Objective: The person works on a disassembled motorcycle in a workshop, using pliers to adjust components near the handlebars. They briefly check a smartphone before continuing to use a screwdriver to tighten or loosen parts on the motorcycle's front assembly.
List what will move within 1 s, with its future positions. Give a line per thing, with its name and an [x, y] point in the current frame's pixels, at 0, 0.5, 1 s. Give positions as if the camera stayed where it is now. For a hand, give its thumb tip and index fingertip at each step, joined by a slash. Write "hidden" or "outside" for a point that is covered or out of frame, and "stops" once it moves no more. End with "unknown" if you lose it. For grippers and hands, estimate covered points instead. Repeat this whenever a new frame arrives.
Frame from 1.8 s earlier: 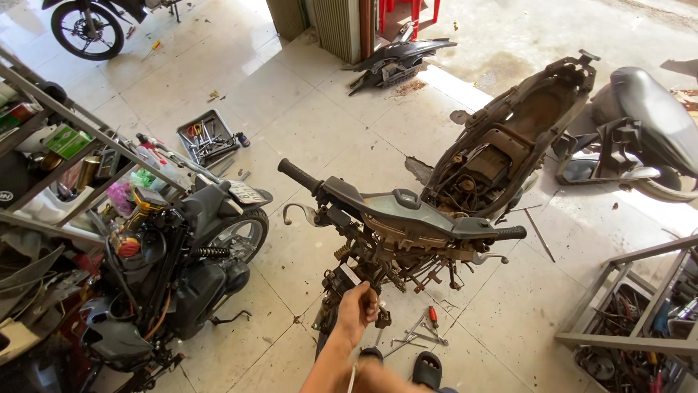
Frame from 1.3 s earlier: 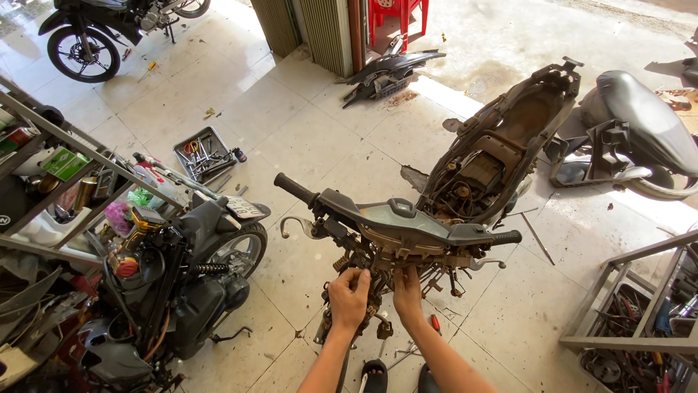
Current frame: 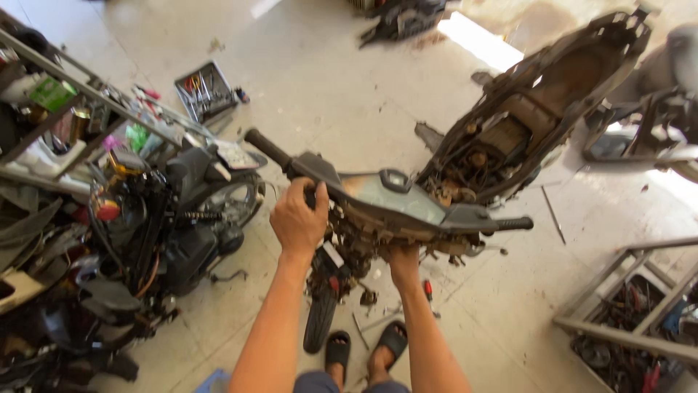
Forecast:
left hand: [322, 188]/[316, 193] [325, 174]/[314, 185] [350, 206]/[341, 211]
right hand: [388, 244]/[384, 251] [387, 244]/[392, 225] [417, 364]/[417, 354]

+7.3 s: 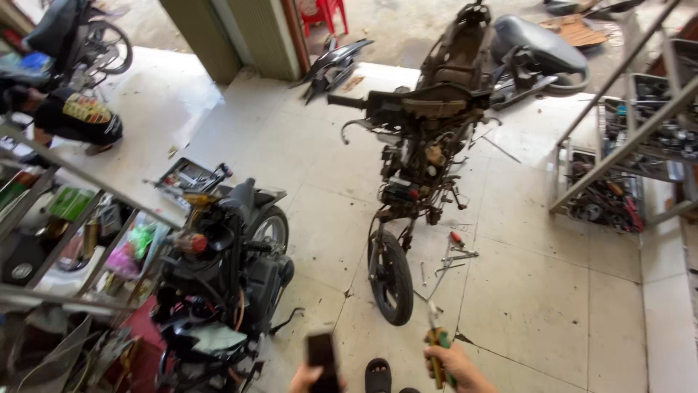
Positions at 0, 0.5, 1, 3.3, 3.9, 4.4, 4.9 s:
green and yellow pliers: [437, 342] [467, 340] [449, 340] [463, 149] [474, 171] [500, 198] [485, 192]
smartphone: [322, 361] [380, 278] [367, 263] hidden hidden hidden hidden
left hand: [323, 373]/[331, 369] [371, 275]/[391, 280] [359, 261]/[375, 267] [407, 235]/[406, 238] [424, 244]/[425, 254] unknown
right hand: [426, 353]/[426, 349] [451, 347]/[454, 342] [433, 346]/[436, 344] [466, 157]/[453, 151] [484, 182]/[470, 181] [509, 211]/[500, 210] [494, 203]/[489, 201]

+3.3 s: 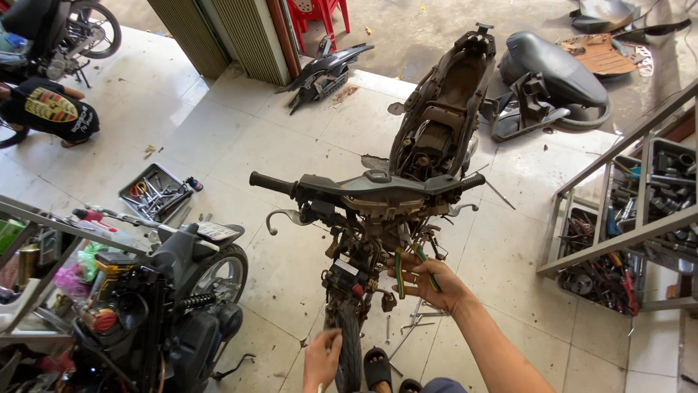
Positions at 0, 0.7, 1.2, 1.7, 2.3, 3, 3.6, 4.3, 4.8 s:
green and yellow pliers: [410, 260] [424, 283] [461, 301] [441, 297] [464, 263] [464, 260] [453, 255] [455, 261] [444, 263]
left hand: [341, 340]/[342, 339] [361, 353]/[361, 365] unknown
right hand: [412, 273]/[398, 260] [431, 304]/[418, 293] [468, 323]/[458, 317] [448, 316]/[444, 311] [456, 279]/[466, 251] [449, 263]/[449, 259] [435, 257]/[437, 255] [427, 257]/[443, 263] [420, 273]/[416, 244]

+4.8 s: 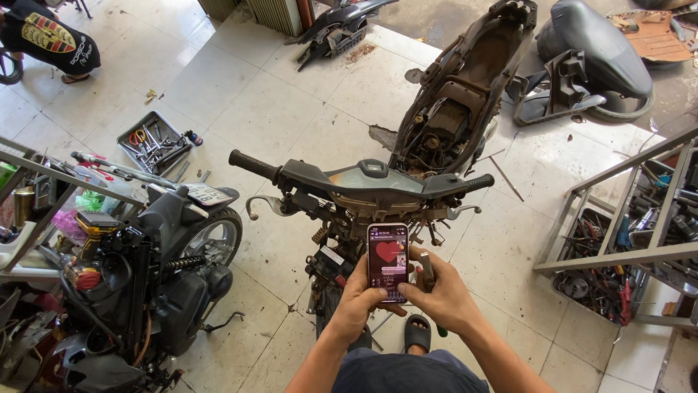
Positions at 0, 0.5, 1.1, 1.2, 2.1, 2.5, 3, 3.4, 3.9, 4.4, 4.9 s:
green and yellow pliers: [430, 281] [423, 280] [428, 277] [427, 276] [418, 275] [421, 276] [421, 276] [416, 277] stops
left hand: [388, 294]/[389, 257] [391, 298]/[392, 257] [387, 288]/[390, 256] [387, 289]/[391, 256] [391, 288]/[388, 255] [389, 285]/[385, 252] [386, 281]/[385, 253] [388, 288]/[387, 256] [381, 288]/[381, 255] [377, 287]/[376, 255] [377, 289]/[375, 256]

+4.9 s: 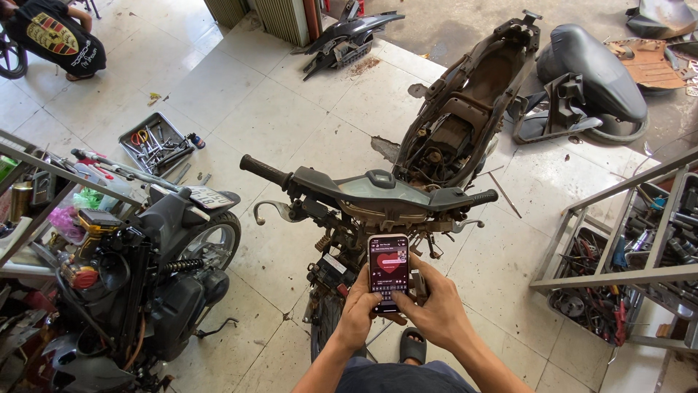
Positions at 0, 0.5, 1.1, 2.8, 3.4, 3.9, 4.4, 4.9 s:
green and yellow pliers: [419, 290] [424, 289] [445, 318] [398, 285] [402, 270] [391, 264] [387, 257] [397, 259]
left hand: [382, 299]/[380, 265] [391, 300]/[387, 265] [346, 274]/[391, 269] unknown
right hand: [395, 297]/[403, 256] [405, 286]/[402, 259] [426, 304]/[408, 287] [400, 315]/[392, 304] [406, 288]/[394, 281] [394, 290]/[384, 275] [393, 282]/[381, 265] [407, 279]/[396, 262]

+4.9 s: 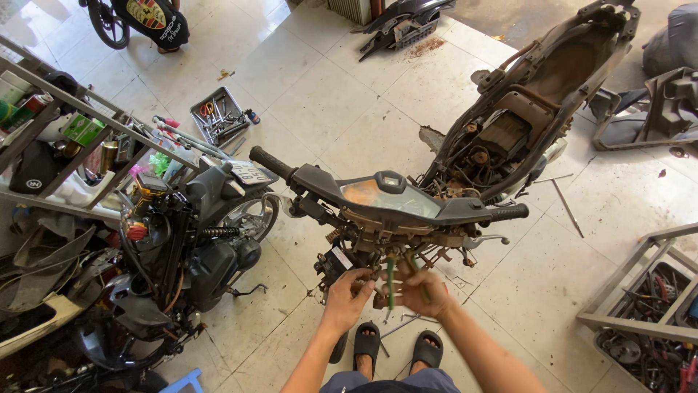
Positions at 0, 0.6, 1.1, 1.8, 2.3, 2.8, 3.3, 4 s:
green and yellow pliers: [398, 269] [401, 270] [396, 271] [410, 272] [414, 273] [414, 294] hidden hidden
left hand: [374, 287]/[372, 277] [379, 290]/[382, 280] [349, 284]/[349, 277] [410, 275]/[397, 271] [415, 278]/[410, 271] [408, 289]/[411, 281] [398, 267]/[390, 250] [403, 264]/[390, 236]
right hand: [405, 291]/[397, 271] [409, 287]/[409, 282] [399, 288]/[399, 282] [415, 262]/[394, 272] [414, 262]/[392, 277] [411, 303]/[398, 299] [466, 362]/[475, 347] [384, 267]/[384, 246]

